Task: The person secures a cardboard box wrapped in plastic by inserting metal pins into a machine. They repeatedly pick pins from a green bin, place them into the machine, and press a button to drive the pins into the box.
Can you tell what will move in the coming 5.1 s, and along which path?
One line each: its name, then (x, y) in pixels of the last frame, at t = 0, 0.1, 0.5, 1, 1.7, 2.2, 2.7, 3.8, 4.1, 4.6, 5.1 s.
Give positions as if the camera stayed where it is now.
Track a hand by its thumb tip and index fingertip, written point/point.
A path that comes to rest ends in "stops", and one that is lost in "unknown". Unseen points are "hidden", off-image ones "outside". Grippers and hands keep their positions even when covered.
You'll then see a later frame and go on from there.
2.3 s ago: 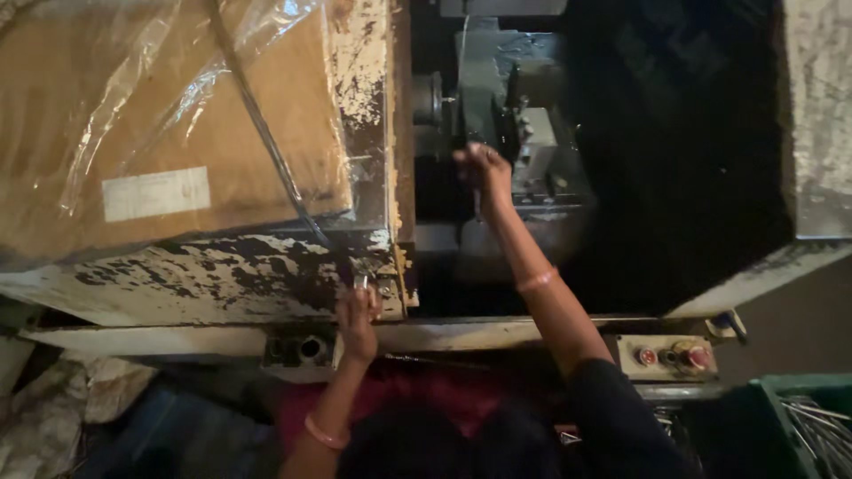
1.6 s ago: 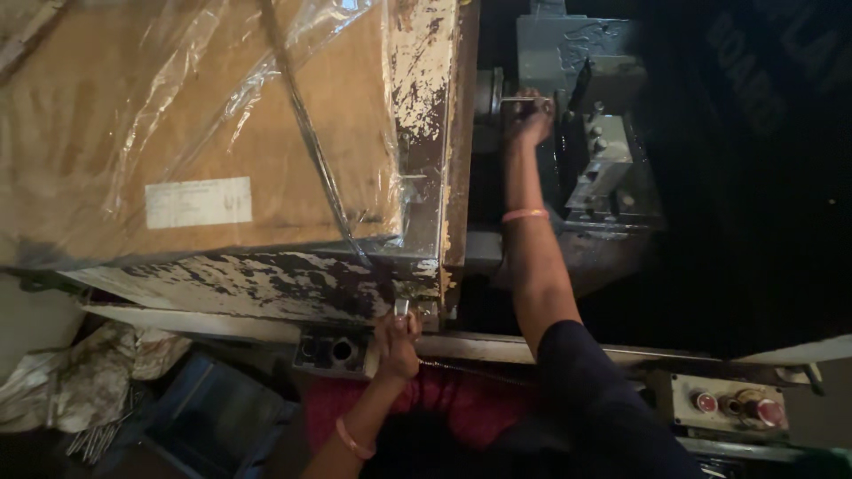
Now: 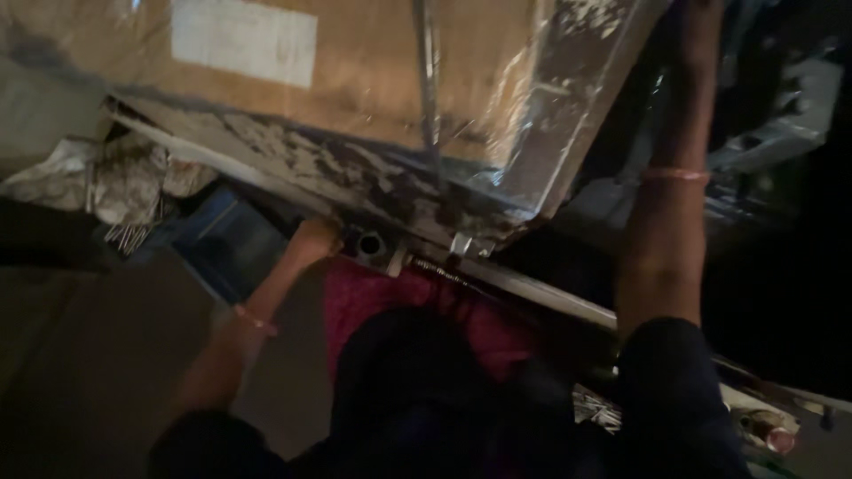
sliding machine door covered with plastic-wrapped cardboard: (253, 60) (253, 60) (253, 60) (253, 60) (249, 122) (522, 289) outside outside stops
metal pin: hidden hidden hidden hidden hidden hidden hidden (678, 457) (655, 453) (511, 438) (638, 332)
left hand: (349, 228)/(339, 236) (351, 224)/(346, 243) (362, 235)/(358, 230) (380, 257)/(370, 243) (484, 318)/(456, 281) (593, 435)/(563, 363) outside/(780, 467) (681, 475)/(687, 478) (670, 471)/(678, 472) (559, 407)/(605, 403) (651, 329)/(713, 272)

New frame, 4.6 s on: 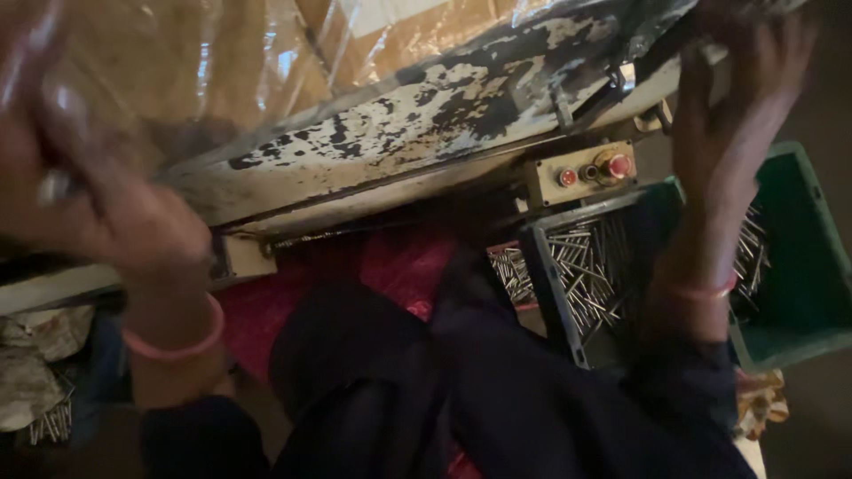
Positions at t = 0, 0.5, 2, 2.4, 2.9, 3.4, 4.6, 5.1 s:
metal pin: (60, 140) (200, 18) (202, 36) (192, 40) (210, 34) (224, 31) (252, 27) (249, 29)
left hand: (110, 96)/(94, 45) (224, 15)/outside (199, 6)/outside (185, 13)/outside (208, 31)/outside (225, 42)/outside (247, 37)/outside (252, 39)/outside

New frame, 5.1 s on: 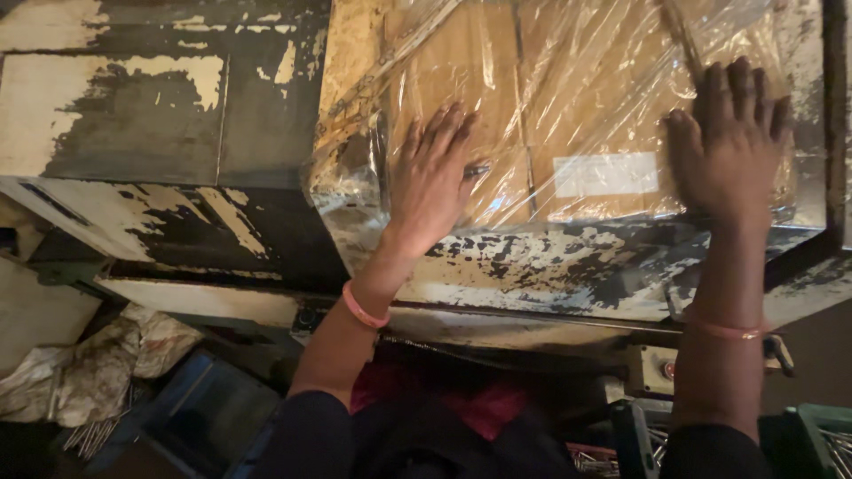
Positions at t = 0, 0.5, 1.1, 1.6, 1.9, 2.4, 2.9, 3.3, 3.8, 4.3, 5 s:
sliding machine door covered with plastic-wrapped cardboard: (575, 173) (575, 173) (575, 173) (575, 173) (575, 173) (575, 173) (575, 173) (575, 173) (575, 173) (553, 192) (274, 162)
metal pin: (474, 170) (476, 171) (475, 174) (477, 175) (479, 177) (472, 179) (464, 181) (588, 248) (744, 332) (829, 363) (578, 243)
left hand: (470, 176)/(469, 111) (467, 180)/(468, 115) (474, 179)/(468, 113) (479, 170)/(467, 111) (482, 170)/(468, 113) (474, 169)/(465, 117) (479, 177)/(465, 124) (599, 254)/(608, 206) (728, 299)/(725, 282) (741, 314)/(736, 287) (428, 264)/(418, 245)
right hand: (681, 111)/(723, 61) (678, 112)/(719, 61) (677, 112)/(717, 61) (676, 109)/(715, 59) (678, 110)/(720, 60) (676, 113)/(718, 63) (684, 137)/(722, 86) (686, 268)/(705, 235) (718, 340)/(716, 324) (832, 358)/(801, 345) (578, 244)/(569, 238)

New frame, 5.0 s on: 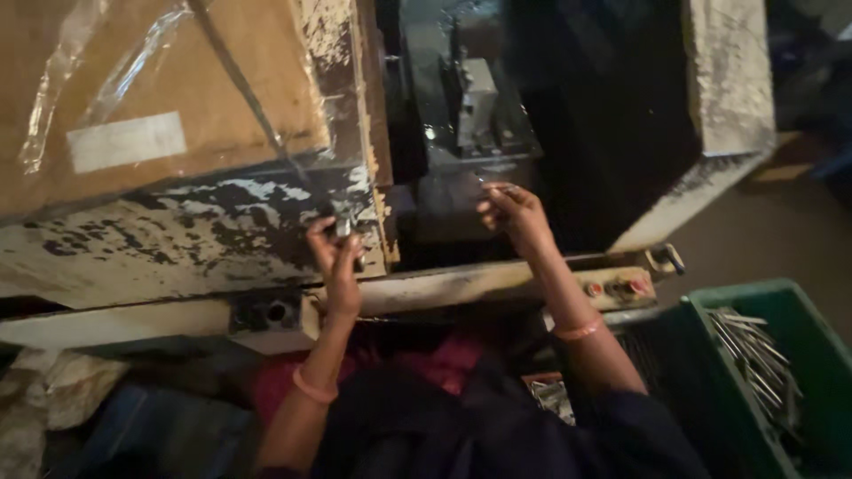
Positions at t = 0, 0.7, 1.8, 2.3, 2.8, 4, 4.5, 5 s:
sliding machine door covered with plastic-wrapped cardboard: (140, 149) (104, 143) (104, 143) (104, 143) (104, 143) (104, 143) (139, 164) (417, 192)
metal pin: hidden hidden hidden hidden hidden (421, 118) (474, 181) (586, 243)
metal pin: (495, 188) (391, 50) hidden hidden hidden (399, 49) hidden hidden
left hand: (352, 236)/(338, 218) (329, 235)/(308, 220) (317, 270)/(302, 258) (246, 322)/(246, 323) (262, 310)/(260, 319) (342, 265)/(331, 242) (362, 263)/(309, 246) (526, 291)/(470, 242)
right hand: (495, 188)/(486, 184) (374, 11)/(382, 3) unknown

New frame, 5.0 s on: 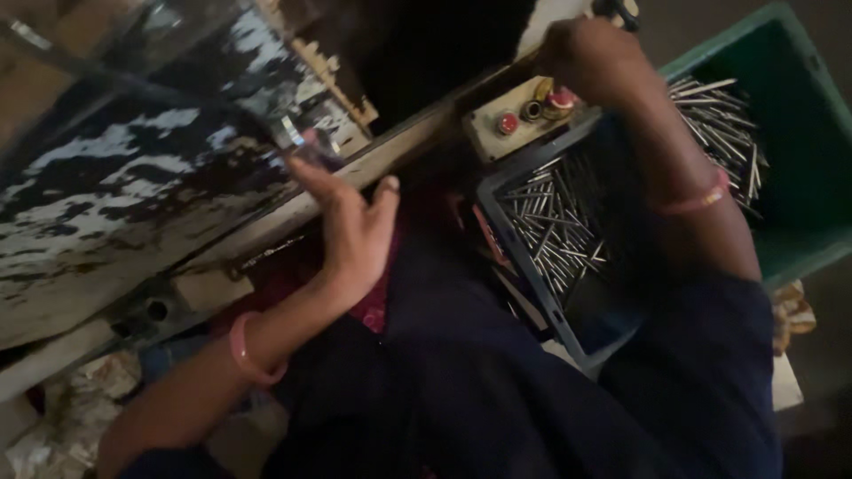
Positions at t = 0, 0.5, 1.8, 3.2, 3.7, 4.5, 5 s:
sliding machine door covered with plastic-wrapped cardboard: (106, 166) (214, 69) (195, 84) stops
metal pin: (459, 65) (637, 97) (533, 158) hidden hidden hidden hidden
left hand: (391, 179)/(292, 147) (520, 108)/(456, 45) (532, 176)/(537, 151) (469, 176)/(470, 143) (462, 192)/(465, 166) (459, 214)/(464, 193) (482, 215)/(490, 195)
right hand: (550, 62)/(546, 56) (652, 101)/(627, 95) (550, 163)/(540, 124) (567, 186)/(572, 182) (561, 193)/(563, 164) (561, 190)/(562, 171) (544, 190)/(545, 180)

